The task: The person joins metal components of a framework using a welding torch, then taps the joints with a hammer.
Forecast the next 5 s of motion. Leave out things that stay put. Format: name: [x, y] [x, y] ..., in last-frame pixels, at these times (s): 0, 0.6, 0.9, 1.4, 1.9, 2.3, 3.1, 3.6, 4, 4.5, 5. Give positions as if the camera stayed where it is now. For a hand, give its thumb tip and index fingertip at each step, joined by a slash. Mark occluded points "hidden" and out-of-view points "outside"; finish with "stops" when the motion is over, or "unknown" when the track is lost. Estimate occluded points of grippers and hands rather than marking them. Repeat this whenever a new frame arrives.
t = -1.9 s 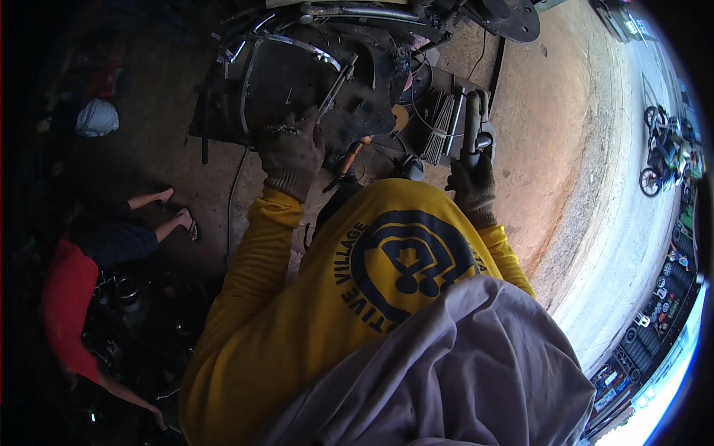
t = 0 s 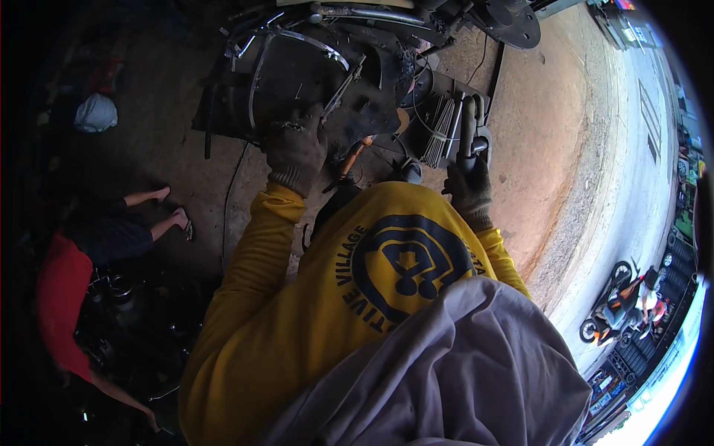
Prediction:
welding electrode holder: [471, 136] [472, 139] [471, 136] [469, 138] [476, 143] [480, 138] [478, 136] [430, 100] [414, 105] [407, 104] [406, 106]
thin metal rod: [328, 108] [335, 117] [320, 117] [300, 111] [299, 106] [304, 126] stops
left hand: [316, 125]/[315, 108] [322, 135]/[323, 117] [312, 135]/[313, 118] [295, 138]/[295, 122] [300, 128]/[298, 116] [332, 68]/[333, 51] [344, 70]/[329, 56] [274, 50]/[282, 38] stops
right hand: [451, 166]/[461, 155] [452, 166]/[461, 157] [452, 167]/[461, 157] [450, 169]/[459, 161] [457, 171]/[466, 161] [462, 169]/[469, 159] [469, 165]/[471, 153] [434, 138]/[434, 119] [408, 150]/[413, 136] [402, 140]/[406, 131] [392, 160]/[395, 138]

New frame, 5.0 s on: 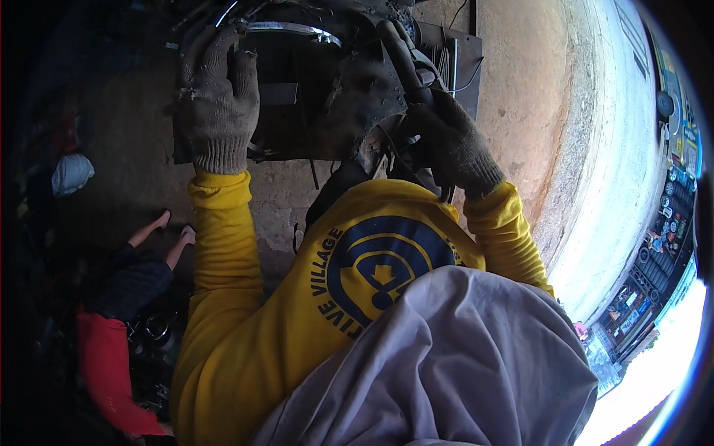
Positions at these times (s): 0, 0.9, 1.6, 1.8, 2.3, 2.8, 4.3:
curved metal framework: [283, 58] [281, 57] [279, 61] [278, 60] [277, 59] [266, 63] [272, 67]
left hand: [242, 52]/[240, 31] [246, 54]/[241, 37] [244, 54]/[242, 38] [231, 59]/[239, 36] [234, 53]/[234, 41] [238, 56]/[230, 46] [236, 55]/[229, 37]
right hand: [410, 140]/[407, 113] [419, 97]/[410, 104] [410, 134]/[409, 107] [403, 129]/[405, 105] [412, 107]/[404, 102] [408, 98]/[400, 104] [407, 115]/[404, 109]

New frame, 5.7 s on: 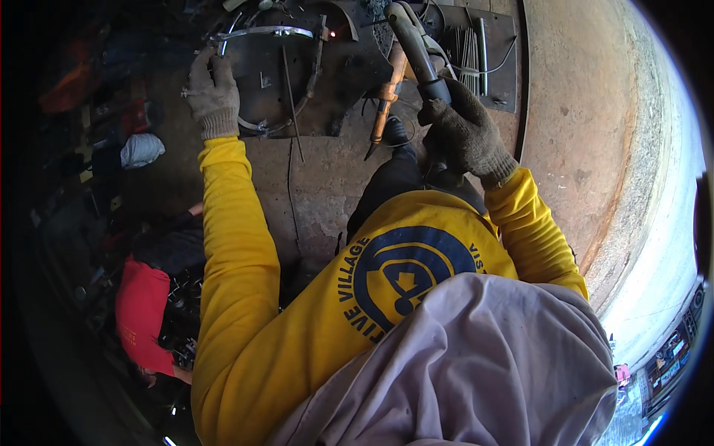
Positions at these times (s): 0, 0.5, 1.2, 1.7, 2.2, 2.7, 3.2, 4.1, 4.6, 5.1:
welding electrode holder: [422, 59] [398, 38] [388, 40] [384, 42] [385, 41] [393, 36] [381, 39] [401, 18] [381, 38] [376, 35]
left hand: [221, 57]/[214, 52] [227, 66]/[216, 56] [222, 69]/[212, 61] [224, 73]/[215, 63] [225, 68]/[217, 60] [222, 67]/[220, 58] [221, 71]/[214, 63] [211, 81]/[207, 71] [221, 71]/[215, 66] [221, 71]/[214, 64]
right hand: [430, 105]/[430, 87] [411, 72]/[411, 63] [408, 65]/[403, 60] [405, 68]/[399, 66] [399, 62]/[393, 63] [410, 64]/[403, 63] [400, 69]/[395, 66] [414, 49]/[403, 48] [399, 69]/[395, 63] [393, 63]/[387, 63]

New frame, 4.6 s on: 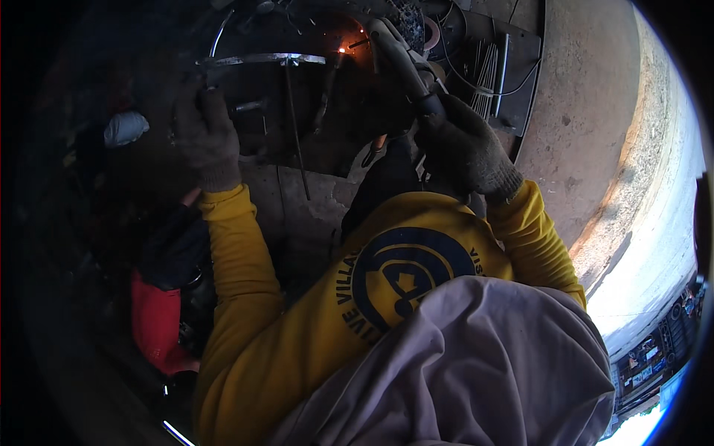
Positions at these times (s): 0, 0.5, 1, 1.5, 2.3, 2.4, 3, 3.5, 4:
welding electrode holder: [411, 74] [407, 72] [407, 77] [413, 70] [405, 74] [405, 73] [456, 52] [326, 106] [239, 228]
left hand: [217, 90]/[209, 85] [218, 91]/[208, 83] [212, 91]/[200, 82] [209, 87]/[197, 78] [208, 99]/[204, 88] [209, 90]/[206, 77] [186, 110]/[174, 100] [408, 190]/[395, 160] [336, 218]/[311, 196]
right hand: [427, 123]/[420, 101] [424, 118]/[413, 103] [421, 116]/[407, 109] [428, 127]/[422, 90] [415, 127]/[406, 111] [415, 139]/[407, 113] [462, 119]/[454, 83] [375, 182]/[371, 109] [458, 164]/[437, 125]

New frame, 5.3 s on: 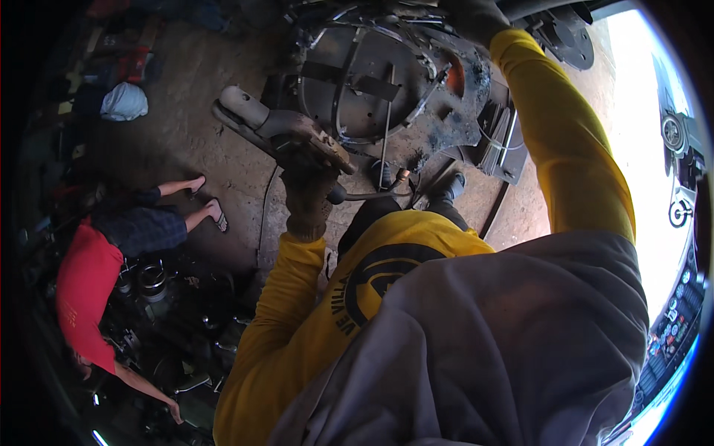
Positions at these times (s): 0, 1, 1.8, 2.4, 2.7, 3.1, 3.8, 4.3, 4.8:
welding electrode holder: [284, 136] [300, 101] [301, 99] [301, 104] stops
hammer: hidden [459, 109] [480, 124] [522, 148] [499, 137] [455, 121] [509, 139] [514, 143] [506, 143]
left hand: [290, 153]/[304, 139] [340, 141]/[329, 124] [342, 145]/[332, 121] [315, 136]/[321, 118] [328, 144]/[326, 121] [329, 150]/[327, 124] [330, 142]/[328, 122] [320, 137]/[326, 121] [328, 144]/[324, 123]
right hand: [451, 13]/[451, 10] [448, 129]/[431, 128] [454, 140]/[444, 138] [500, 147]/[487, 138] [474, 150]/[461, 143] [453, 138]/[437, 139] [482, 149]/[471, 141] [492, 149]/[471, 145] [487, 155]/[470, 152]

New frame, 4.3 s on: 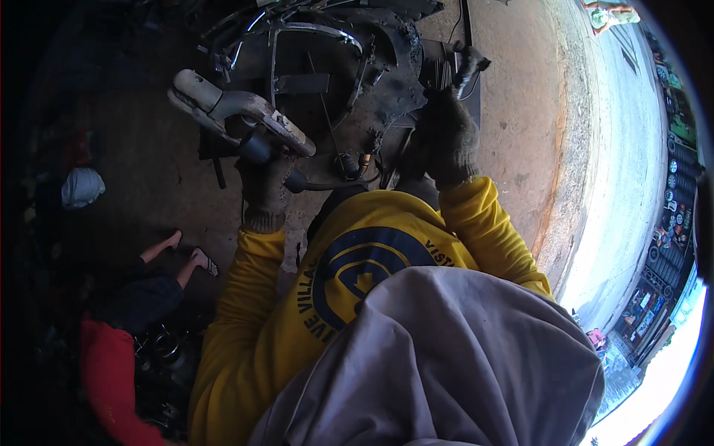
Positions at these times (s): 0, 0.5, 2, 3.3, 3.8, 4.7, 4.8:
hammer: [461, 81] [453, 84] [379, 111] [371, 101] [377, 101] [376, 100] [394, 90]
right hand: [441, 94]/[420, 98] [438, 101]/[421, 105] [409, 142]/[407, 116] [404, 134]/[397, 103] [411, 137]/[406, 107] [414, 133]/[408, 109] [416, 124]/[413, 98]

